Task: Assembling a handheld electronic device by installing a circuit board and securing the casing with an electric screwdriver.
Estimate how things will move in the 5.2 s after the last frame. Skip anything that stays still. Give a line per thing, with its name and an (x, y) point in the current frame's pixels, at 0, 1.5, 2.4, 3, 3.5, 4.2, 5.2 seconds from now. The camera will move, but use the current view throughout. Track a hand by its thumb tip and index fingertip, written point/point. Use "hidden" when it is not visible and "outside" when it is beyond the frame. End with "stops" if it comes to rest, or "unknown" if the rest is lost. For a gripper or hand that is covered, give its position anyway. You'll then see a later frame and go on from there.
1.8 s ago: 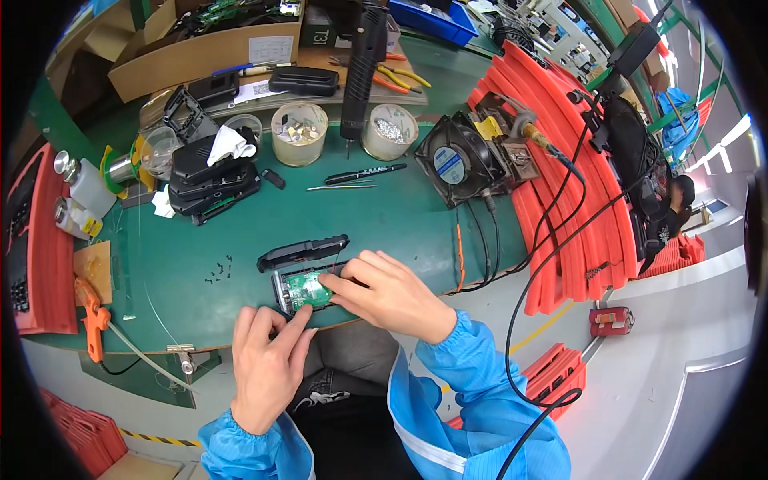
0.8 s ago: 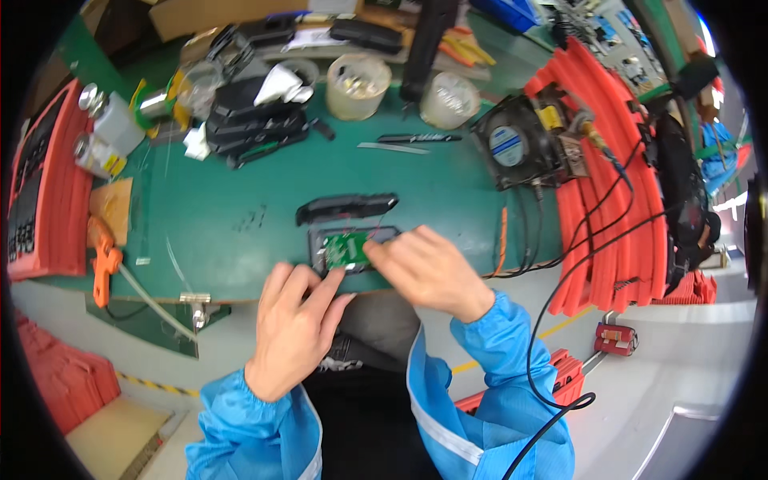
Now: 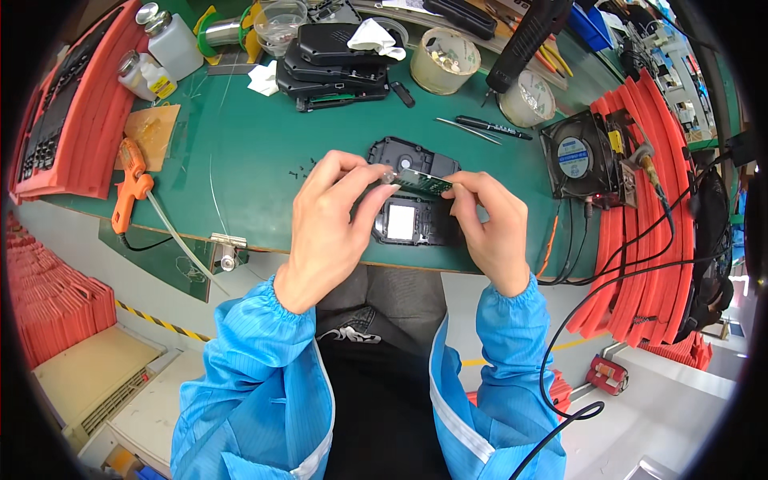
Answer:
white cleaning cloth: (376, 37) (375, 40) outside outside (184, 1) hidden (479, 194)
left hand: (384, 187)/(378, 172) (398, 186)/(390, 186) (408, 186)/(397, 184) (403, 208)/(400, 190) (413, 215)/(401, 198) (369, 240)/(367, 201) (387, 182)/(381, 171)
right hand: (458, 189)/(450, 181) (385, 22)/(403, 28) outside (167, 18)/(190, 4) (161, 32)/(188, 14) (145, 49)/(146, 47) (471, 224)/(479, 189)

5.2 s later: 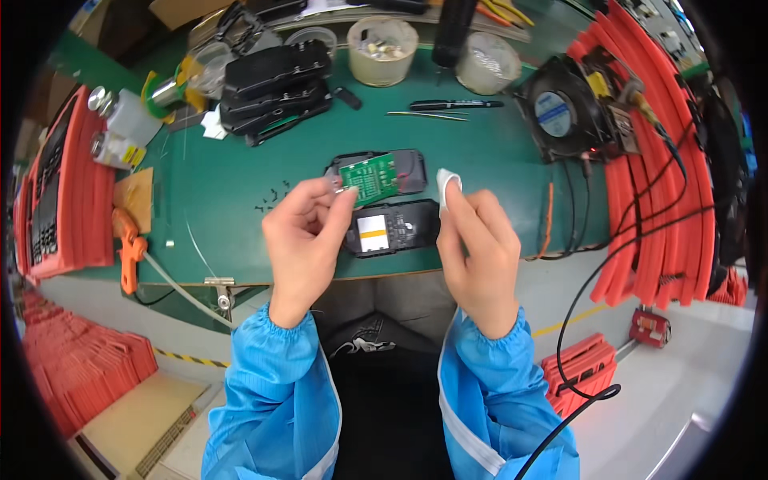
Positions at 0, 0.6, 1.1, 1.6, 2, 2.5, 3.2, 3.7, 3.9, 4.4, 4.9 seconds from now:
green circuit board: (368, 179) (332, 181) (336, 175) (332, 181) (359, 179) (368, 182) (372, 181) (386, 193) (387, 198) stops
white cleaning cloth: (448, 184) (345, 182) (346, 184) (348, 179) (379, 218) (370, 39) (282, 48) stops
left hand: (347, 196)/(339, 187) (319, 200)/(315, 190) (319, 192)/(314, 184) (319, 201)/(312, 190) (339, 197)/(331, 185) (348, 200)/(341, 197) (352, 202)/(346, 194) (356, 204)/(360, 174) (361, 214)/(363, 187) (363, 214)/(367, 194) (366, 223)/(370, 196)
right hand: (444, 219)/(440, 181) (362, 230)/(367, 179) (359, 230)/(365, 179) (361, 229)/(362, 178) (397, 251)/(378, 217) (379, 58)/(385, 45) (366, 87)/(366, 71) (418, 181)/(414, 176) (421, 188)/(419, 183) stops

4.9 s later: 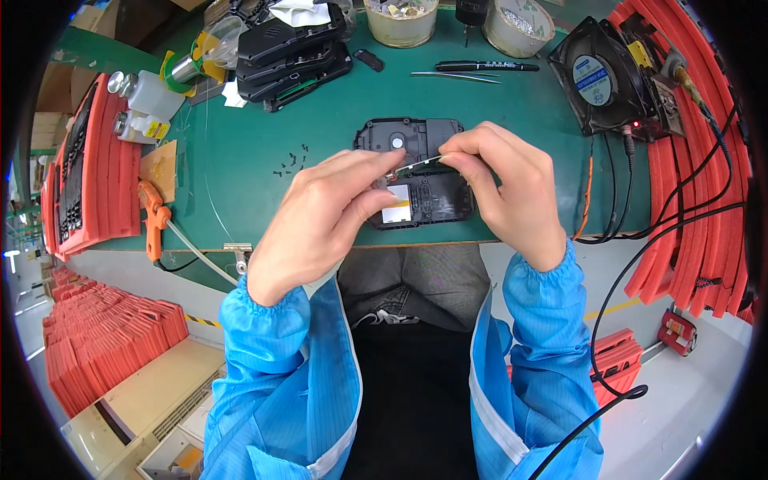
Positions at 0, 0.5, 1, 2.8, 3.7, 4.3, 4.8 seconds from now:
green circuit board: (416, 164) (421, 172) (416, 183) (408, 204) stops
left hand: (390, 187)/(396, 159) (393, 190)/(400, 154) (388, 211)/(400, 169) (376, 238)/(369, 175) (374, 240)/(374, 178) (379, 241)/(395, 198) (379, 241)/(382, 184)
right hand: (450, 156)/(451, 149) (446, 199)/(460, 176) (444, 237)/(463, 199) (448, 237)/(437, 198) (449, 237)/(437, 197) (448, 235)/(434, 197) (460, 229)/(430, 198)

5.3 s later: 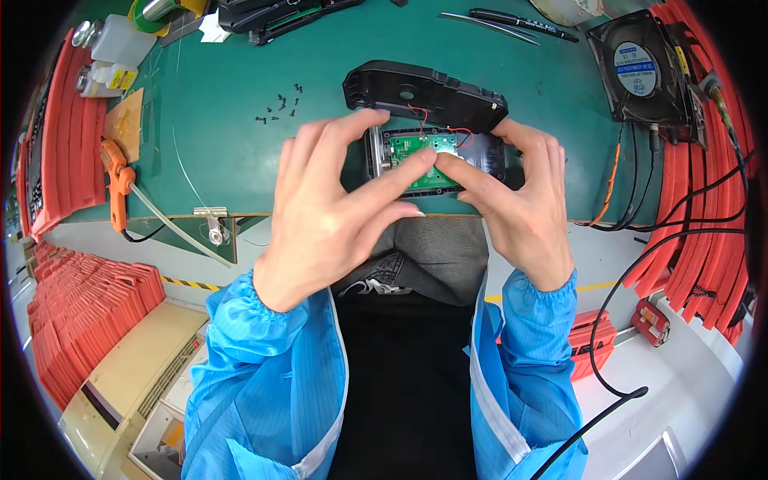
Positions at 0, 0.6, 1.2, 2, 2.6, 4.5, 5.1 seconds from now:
black electric screwdriver: hidden hidden outside hidden outside hidden (610, 211)
black front casing with display: (434, 162) (436, 158) (437, 160) (443, 160) (414, 157) (438, 154) (436, 153)
left hand: (396, 209)/(420, 151) (403, 203)/(428, 155) (408, 202)/(427, 160) (412, 197)/(433, 158) (397, 196)/(424, 168) (409, 193)/(431, 158) (407, 194)/(428, 159)

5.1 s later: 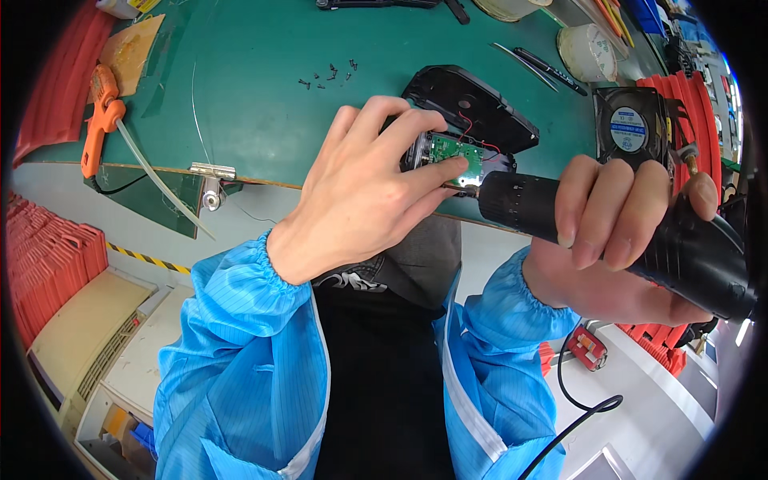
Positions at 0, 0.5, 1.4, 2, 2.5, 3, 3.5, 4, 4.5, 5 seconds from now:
black electric screwdriver: (624, 230) (628, 238) (625, 178) (630, 180) (556, 28) (549, 12) (630, 246) (626, 256) (625, 250) (623, 256)
black front casing with display: (462, 162) (464, 166) (464, 169) (463, 167) (458, 159) (441, 155) (465, 164) stops
right hand: (708, 331)/(711, 199) (699, 358)/(715, 209) (664, 166)/(654, 109) (641, 152)/(644, 104) outside outside (692, 327)/(721, 233) (667, 324)/(698, 238) (667, 319)/(698, 231) (659, 326)/(695, 240)

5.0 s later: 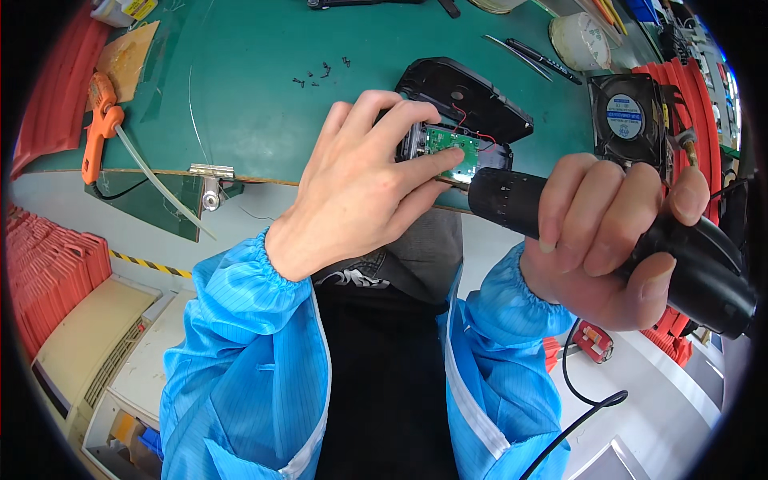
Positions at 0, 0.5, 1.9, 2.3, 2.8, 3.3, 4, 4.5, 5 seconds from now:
black electric screwdriver: (617, 232) (624, 224) (609, 211) (623, 148) outside outside (623, 223) (611, 219) (617, 215)
black front casing with display: (460, 156) (459, 157) (460, 155) (462, 158) (431, 148) (429, 148) (459, 155) stops
left hand: (421, 190)/(451, 158) (424, 195)/(450, 158) (421, 188)/(454, 156) (424, 194)/(455, 158) (416, 189)/(425, 168) (411, 191)/(412, 175) (429, 192)/(453, 158) stops
right hand: (660, 303)/(691, 211) (647, 255)/(671, 181) (626, 221)/(653, 116) unknown

